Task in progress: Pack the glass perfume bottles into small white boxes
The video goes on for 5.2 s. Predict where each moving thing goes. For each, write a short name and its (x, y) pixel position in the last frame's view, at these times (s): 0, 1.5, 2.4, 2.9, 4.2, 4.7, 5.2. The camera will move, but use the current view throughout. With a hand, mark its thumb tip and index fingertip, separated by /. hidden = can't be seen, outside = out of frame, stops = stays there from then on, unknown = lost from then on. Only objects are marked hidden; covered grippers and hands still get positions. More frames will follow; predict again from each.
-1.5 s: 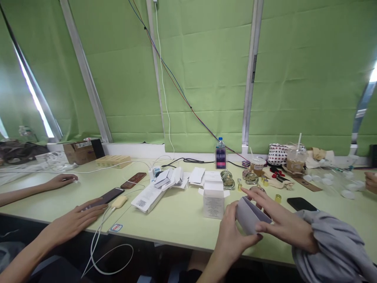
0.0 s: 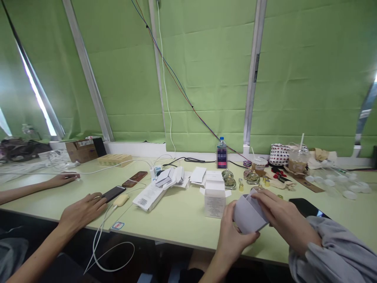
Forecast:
white cardboard box insert: (250, 214) (248, 212) (219, 181) (217, 189) (217, 195) hidden hidden
left hand: (258, 234)/(241, 203) (224, 206)/(248, 218) (219, 205)/(201, 185) (221, 209)/(204, 187) (222, 208)/(210, 190) (221, 207)/(203, 188) (222, 207)/(203, 189)
right hand: (261, 201)/(250, 199) (259, 203)/(261, 210) (230, 176)/(231, 183) (221, 186)/(226, 195) (223, 191)/(222, 193) unknown

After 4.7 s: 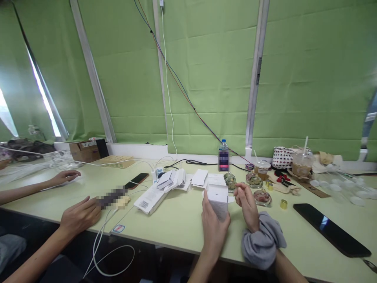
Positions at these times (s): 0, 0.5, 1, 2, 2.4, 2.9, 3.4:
small white perfume box: (219, 204) (219, 205) (219, 206) (220, 209) (220, 211) (226, 212) (231, 218)
left hand: (224, 211)/(206, 191) (225, 211)/(206, 192) (226, 210)/(204, 192) (214, 201)/(208, 189) (216, 206)/(214, 196) (220, 229)/(232, 224) (244, 251)/(252, 256)

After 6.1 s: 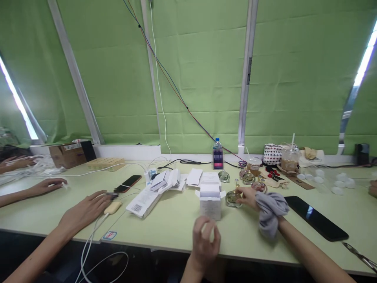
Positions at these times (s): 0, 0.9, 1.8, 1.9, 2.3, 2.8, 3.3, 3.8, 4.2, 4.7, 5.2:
round glass perfume bottle: (233, 199) (242, 216) (245, 216) (245, 216) (247, 217) stops
gold perfume cap: (237, 190) hidden (273, 213) (273, 217) (274, 214) stops
small gold spray nozzle: hidden hidden (262, 220) (262, 220) (261, 221) (246, 209) stops
left hand: (211, 227)/(214, 221) (234, 221)/(244, 210) (236, 218)/(246, 208) (236, 218)/(246, 207) (238, 218)/(249, 208) (242, 222)/(250, 207) stops

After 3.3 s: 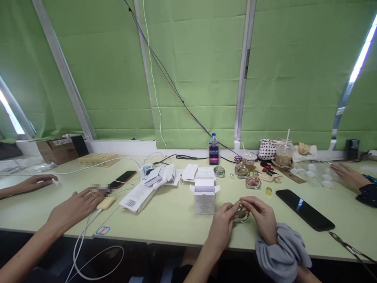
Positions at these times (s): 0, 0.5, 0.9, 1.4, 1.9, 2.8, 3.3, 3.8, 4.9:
round glass perfume bottle: (241, 212) (241, 213) (240, 212) (240, 212) (240, 212) (240, 212) (241, 212) (241, 212) (232, 205)
gold perfume cap: (266, 207) (266, 207) (266, 207) (266, 207) (266, 207) (253, 198) (242, 200) (240, 203) (238, 200)
left hand: (234, 216)/(243, 201) (234, 216)/(242, 201) (233, 215)/(242, 200) (233, 215)/(242, 201) (233, 216)/(242, 201) (234, 216)/(241, 202) (235, 217)/(243, 203) (235, 216)/(240, 201) (214, 210)/(202, 202)
right hand: (243, 202)/(240, 201) (244, 204)/(240, 204) (243, 204)/(239, 202) (242, 204)/(237, 202) (242, 203)/(242, 201) (255, 199)/(252, 191) (244, 201)/(243, 196) (242, 203)/(239, 199) (240, 204)/(235, 193)

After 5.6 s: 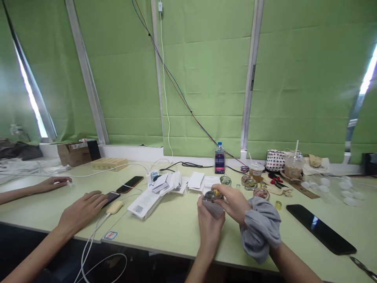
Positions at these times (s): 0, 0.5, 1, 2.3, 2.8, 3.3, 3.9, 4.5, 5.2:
left hand: (221, 210)/(202, 195) (222, 209)/(205, 196) (221, 209)/(204, 195) (219, 211)/(207, 199) (219, 212)/(209, 199) (216, 210)/(209, 198) (215, 211)/(210, 200) (215, 213)/(211, 202) (210, 210)/(208, 202)
right hand: (220, 198)/(210, 191) (213, 201)/(208, 197) (208, 207)/(210, 204) (220, 203)/(215, 199) (226, 208)/(220, 200) (229, 202)/(224, 201) (226, 205)/(220, 202) (219, 198)/(218, 186) (220, 201)/(216, 198)

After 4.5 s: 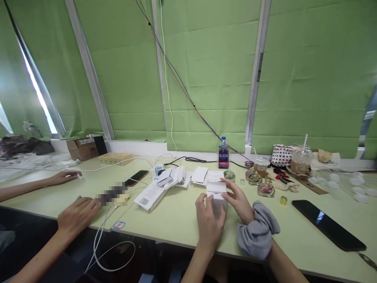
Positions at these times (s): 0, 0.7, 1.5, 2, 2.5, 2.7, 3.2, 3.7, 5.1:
small white perfume box: (217, 204) (217, 206) (217, 206) (217, 206) (217, 205) (219, 205) (226, 210) (227, 213) (220, 202)
left hand: (218, 206)/(214, 196) (213, 203)/(211, 196) (212, 202)/(208, 197) (212, 202)/(209, 196) (215, 201)/(212, 195) (214, 202)/(210, 196) (215, 207)/(213, 198) (223, 209)/(225, 197) (214, 209)/(216, 198)
right hand: (222, 192)/(222, 180) (223, 194)/(219, 192) (224, 194)/(218, 194) (224, 196)/(218, 196) (226, 198)/(217, 196) (229, 198)/(219, 194) (231, 204)/(225, 194) (234, 207)/(224, 198) (228, 206)/(226, 199)

